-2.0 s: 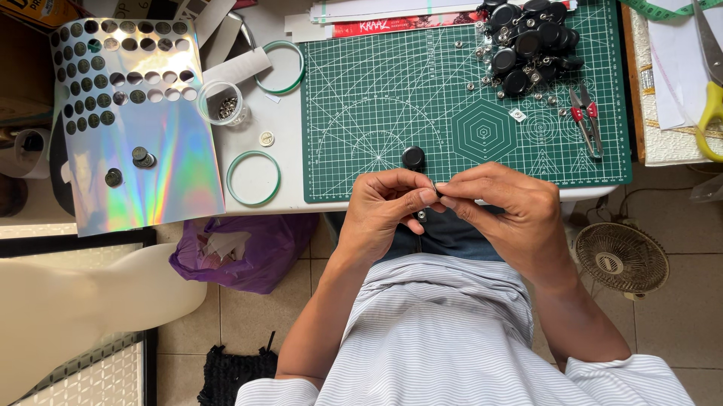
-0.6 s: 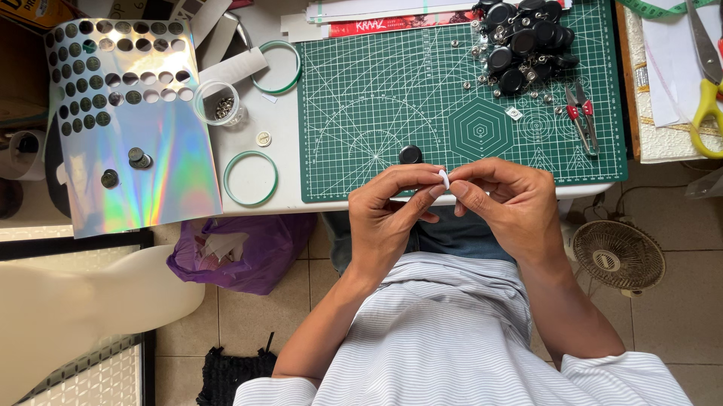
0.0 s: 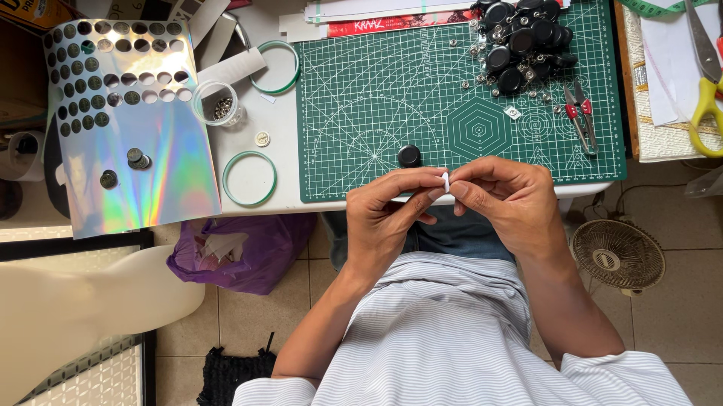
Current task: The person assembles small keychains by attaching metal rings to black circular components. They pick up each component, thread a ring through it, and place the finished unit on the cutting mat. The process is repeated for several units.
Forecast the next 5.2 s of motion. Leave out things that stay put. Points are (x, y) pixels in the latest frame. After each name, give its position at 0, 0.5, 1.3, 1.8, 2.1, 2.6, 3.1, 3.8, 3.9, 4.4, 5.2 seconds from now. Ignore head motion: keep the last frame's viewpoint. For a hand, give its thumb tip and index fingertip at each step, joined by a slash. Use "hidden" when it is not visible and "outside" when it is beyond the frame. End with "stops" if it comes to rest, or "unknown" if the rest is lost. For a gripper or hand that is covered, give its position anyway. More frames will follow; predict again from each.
right hand: (459, 186)/(452, 178) (460, 187)/(453, 177) (462, 187)/(456, 177) (462, 189)/(455, 181) (463, 190)/(456, 182) (461, 188)/(455, 180) (458, 191)/(455, 183) (452, 192)/(451, 184) (451, 192)/(451, 184) (448, 194)/(450, 184) (443, 199)/(449, 186)

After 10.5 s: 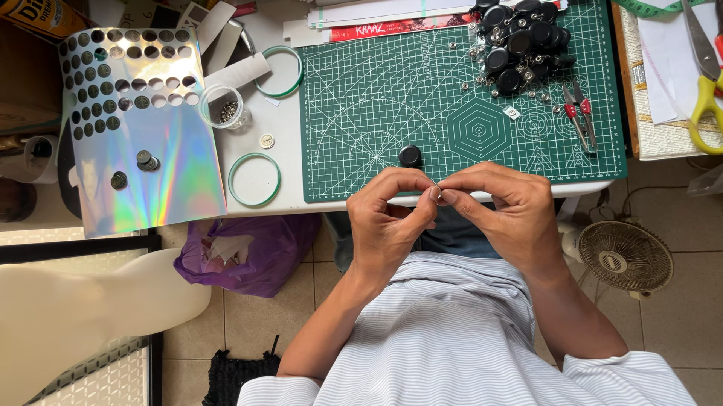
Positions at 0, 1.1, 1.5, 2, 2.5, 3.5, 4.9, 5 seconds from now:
round dark sticker: (437, 191) (439, 184) (435, 185) (423, 177) (425, 183) (433, 181) (445, 175) (446, 174)
left hand: (435, 189)/(437, 188) (437, 188)/(440, 182) (432, 188)/(433, 183) (410, 174)/(414, 178) (412, 183)/(417, 183) (423, 183)/(427, 182) stops
right hand: (446, 198)/(443, 188) (448, 191)/(446, 181) (442, 195)/(444, 183) (451, 194)/(455, 178) (440, 201)/(453, 178) (441, 196)/(450, 171) (455, 176)/(471, 136) (459, 174)/(475, 137)

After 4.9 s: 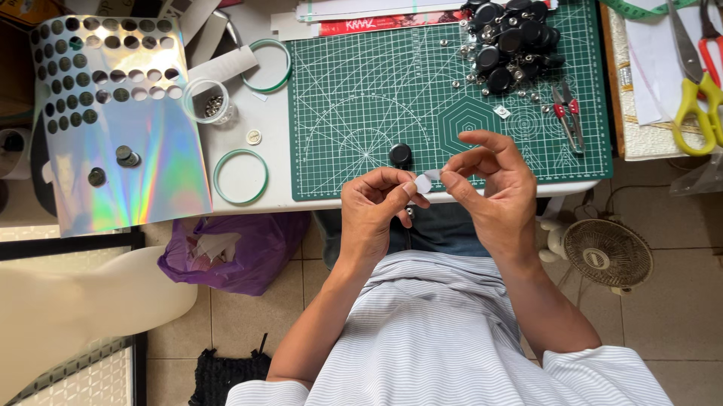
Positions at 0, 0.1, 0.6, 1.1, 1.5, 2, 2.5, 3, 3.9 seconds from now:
round dark sticker: (434, 175) (435, 173) (467, 151) (459, 151) (455, 152) (454, 154) (454, 155) (449, 174) (431, 186)
white round sticker backing: (423, 184) (420, 184) (274, 165) (254, 125) (244, 123) stops
left hand: (412, 183)/(414, 185) (410, 182)/(414, 184) (286, 164)/(284, 161) (261, 127)/(258, 129) (250, 125)/(250, 127) (249, 135)/(242, 127) (246, 130)/(235, 131) (427, 193)/(424, 186) (425, 195)/(425, 190)
right hand: (443, 176)/(461, 136) (447, 175)/(465, 138) (477, 149)/(494, 126) (468, 148)/(484, 126) (461, 151)/(479, 131) (461, 154)/(478, 130) (459, 153)/(476, 128) (452, 185)/(466, 187) (455, 183)/(473, 158)

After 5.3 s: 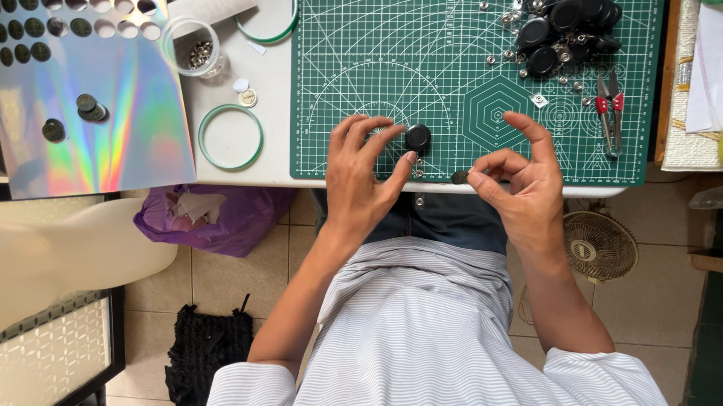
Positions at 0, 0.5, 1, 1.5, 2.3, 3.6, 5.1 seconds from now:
round dark sticker: (460, 177) (470, 155) (477, 95) (480, 98) (466, 106) (451, 113) (447, 114)
black round badge reel: (418, 139) (430, 135) (442, 90) (446, 100) (446, 107) stops
left hand: (411, 154)/(402, 131) (432, 152)/(427, 118) (438, 106)/(437, 72) (428, 97)/(439, 79) (429, 104)/(441, 86) (431, 110)/(441, 92) (431, 111)/(441, 94)
right hand: (471, 175)/(504, 116) (487, 155)/(522, 97) (495, 96)/(521, 43) (494, 103)/(527, 48) (481, 108)/(515, 51) (462, 114)/(494, 62) (456, 116)/(490, 64)

